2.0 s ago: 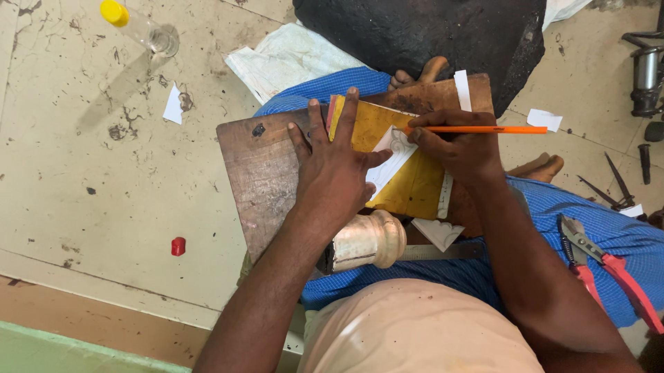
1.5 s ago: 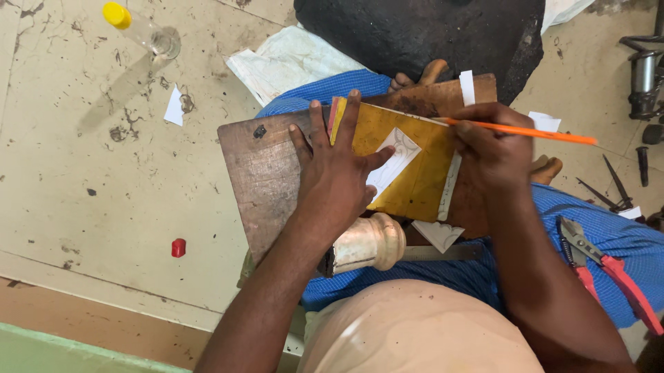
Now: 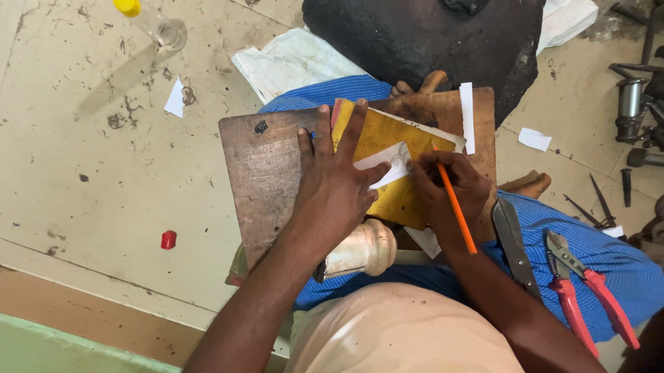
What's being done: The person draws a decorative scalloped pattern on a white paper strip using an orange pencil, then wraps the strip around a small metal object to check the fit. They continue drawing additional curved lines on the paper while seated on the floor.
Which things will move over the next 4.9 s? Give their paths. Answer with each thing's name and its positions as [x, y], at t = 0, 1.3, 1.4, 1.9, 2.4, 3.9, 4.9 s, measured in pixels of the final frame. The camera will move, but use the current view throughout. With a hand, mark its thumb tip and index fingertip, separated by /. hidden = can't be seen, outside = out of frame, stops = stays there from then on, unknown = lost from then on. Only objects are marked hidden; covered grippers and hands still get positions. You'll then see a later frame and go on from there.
orange pencil: [454, 200] [462, 203] [457, 199] [481, 190] [465, 166] [463, 160] [463, 158]
left hand: [373, 196]/[386, 171] [370, 194]/[365, 161] [370, 193]/[362, 162] [369, 194]/[380, 158] stops
right hand: [414, 163]/[427, 159] [435, 167]/[430, 151] [430, 167]/[425, 150] [436, 163]/[428, 151] [413, 159]/[411, 153] stops

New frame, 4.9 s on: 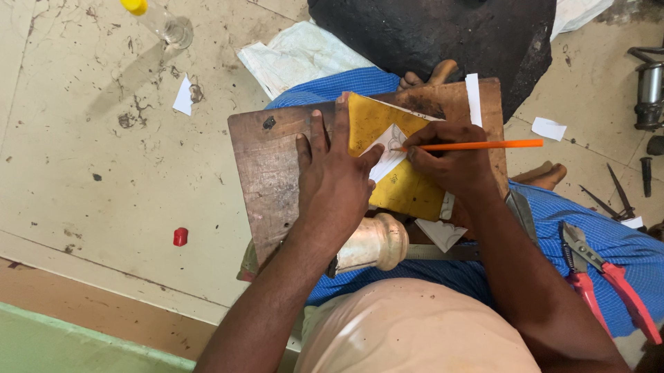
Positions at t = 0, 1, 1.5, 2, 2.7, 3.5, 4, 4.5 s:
orange pencil: [467, 146] [472, 141] [475, 139] [468, 143] [486, 137] [473, 126] [475, 124] [497, 130]
right hand: [411, 151]/[411, 142] [415, 140]/[415, 133] [416, 140]/[415, 133] [413, 142]/[412, 135] [420, 141]/[419, 133] [412, 135]/[414, 128] [415, 125]/[416, 119] [434, 127]/[434, 121]

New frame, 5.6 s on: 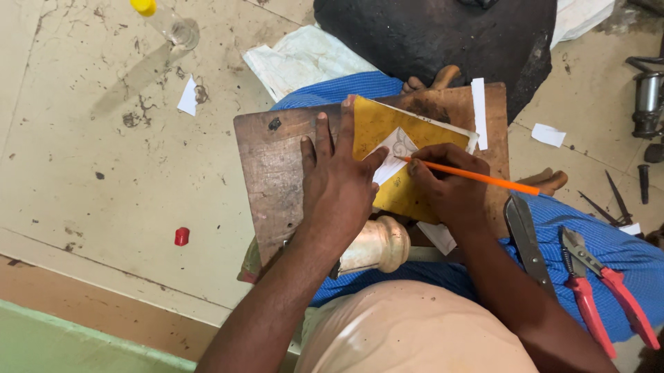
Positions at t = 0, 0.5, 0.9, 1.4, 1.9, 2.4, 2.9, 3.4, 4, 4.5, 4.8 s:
orange pencil: [467, 174] [464, 173] [479, 177] [467, 181] [452, 190] [458, 184] [451, 187] [471, 165] [451, 181] [453, 179] [465, 169]
right hand: [416, 161]/[419, 155] [413, 162]/[415, 155] [426, 164]/[427, 157] [416, 169]/[420, 162] [403, 185]/[408, 178] [409, 177]/[413, 171] [402, 183]/[407, 176] [418, 161]/[421, 153] [403, 181]/[406, 172] [407, 181]/[409, 171] [414, 165]/[416, 159]

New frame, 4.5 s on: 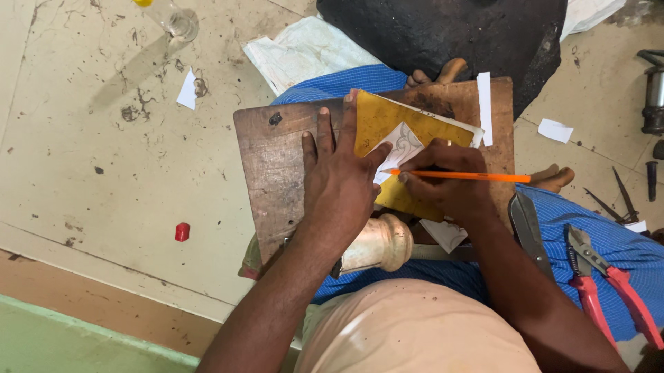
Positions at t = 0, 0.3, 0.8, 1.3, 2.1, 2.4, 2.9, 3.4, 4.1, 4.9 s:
orange pencil: [455, 175] [467, 165] [470, 165] [475, 158] [473, 148] [474, 151] [472, 160] [468, 171] [450, 188] [450, 187]
right hand: [409, 177]/[411, 167] [416, 161]/[417, 155] [417, 162]/[418, 155] [421, 151]/[424, 145] [422, 136]/[428, 127] [422, 141]/[426, 132] [419, 156]/[420, 148] [422, 157]/[422, 150] [402, 183]/[409, 176] [403, 185]/[407, 178]

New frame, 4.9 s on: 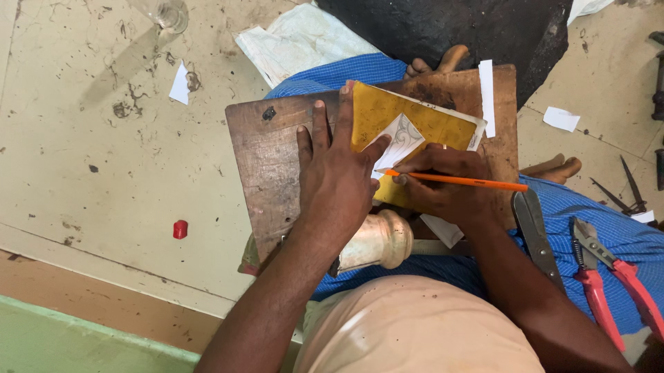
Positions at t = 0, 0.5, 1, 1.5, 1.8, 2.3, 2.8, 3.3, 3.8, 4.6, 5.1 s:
orange pencil: [452, 179] [500, 157] [476, 155] [480, 175] [463, 186] [455, 187] [455, 184] [460, 180] [469, 156] [465, 157] [507, 220]
white paper with pencil pattern: [395, 144] [396, 147] [398, 149] [398, 147] [397, 147] [396, 146] [395, 145] [394, 144] [394, 146] [395, 155] [405, 182]
yellow notebook: [410, 146] [410, 146] [410, 146] [410, 146] [410, 146] [410, 146] [410, 146] [410, 146] [410, 146] [404, 159] [410, 156]
left hand: [375, 182]/[385, 140] [374, 184]/[382, 120] [376, 187]/[371, 134] [377, 185]/[389, 118] [376, 185]/[387, 136] [375, 186]/[385, 137] [373, 185]/[384, 136] [372, 183]/[382, 135] [373, 183]/[380, 130] [363, 181]/[385, 130] [366, 169]/[364, 112]
right hand: [404, 178]/[408, 171] [459, 154]/[454, 142] [446, 133]/[440, 116] [452, 148]/[441, 130] [414, 174]/[414, 168] [403, 176]/[407, 173] [402, 172]/[411, 178] [409, 171]/[409, 168] [432, 135]/[433, 118] [421, 149]/[429, 117] [470, 202]/[478, 179]

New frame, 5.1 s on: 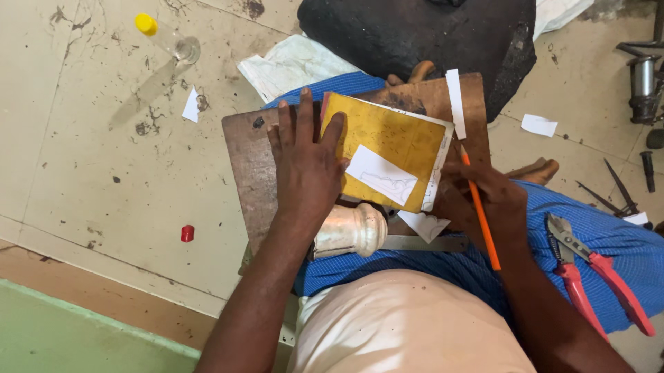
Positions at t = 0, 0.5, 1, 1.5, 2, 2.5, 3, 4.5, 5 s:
orange pencil: [478, 205] [425, 198] [414, 188] [429, 164] [423, 156] [419, 152] [429, 148] stops
white paper with pencil pattern: [381, 174] [380, 168] [367, 153] [370, 155] stops
left hand: [346, 164]/[338, 114] [344, 167]/[346, 148] [354, 179]/[354, 143] [355, 191]/[357, 135] [367, 195]/[357, 133] [359, 190]/[355, 127] stops
right hand: [443, 191]/[448, 168] [394, 191]/[407, 163] [386, 173]/[396, 156] [389, 162]/[382, 152] [379, 156]/[379, 147] [379, 156]/[378, 147] [381, 150]/[381, 142] [382, 160]/[383, 150] [386, 165]/[387, 158]

